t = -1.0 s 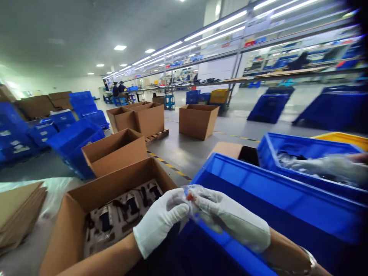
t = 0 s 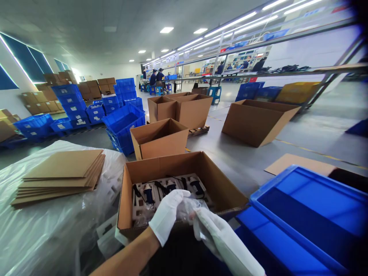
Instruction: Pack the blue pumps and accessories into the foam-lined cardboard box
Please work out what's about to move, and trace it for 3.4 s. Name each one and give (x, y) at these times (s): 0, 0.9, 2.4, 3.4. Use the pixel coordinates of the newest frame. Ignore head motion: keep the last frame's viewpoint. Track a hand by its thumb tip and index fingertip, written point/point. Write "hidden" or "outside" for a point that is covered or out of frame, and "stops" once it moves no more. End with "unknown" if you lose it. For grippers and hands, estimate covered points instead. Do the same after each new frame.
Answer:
small clear bags of fittings: (191, 209) (192, 214) (167, 209) hidden
left hand: (186, 194)/(190, 195) (198, 208)/(192, 209) (165, 197)/(161, 194) unknown
right hand: (197, 207)/(189, 219) (195, 212)/(195, 194) unknown

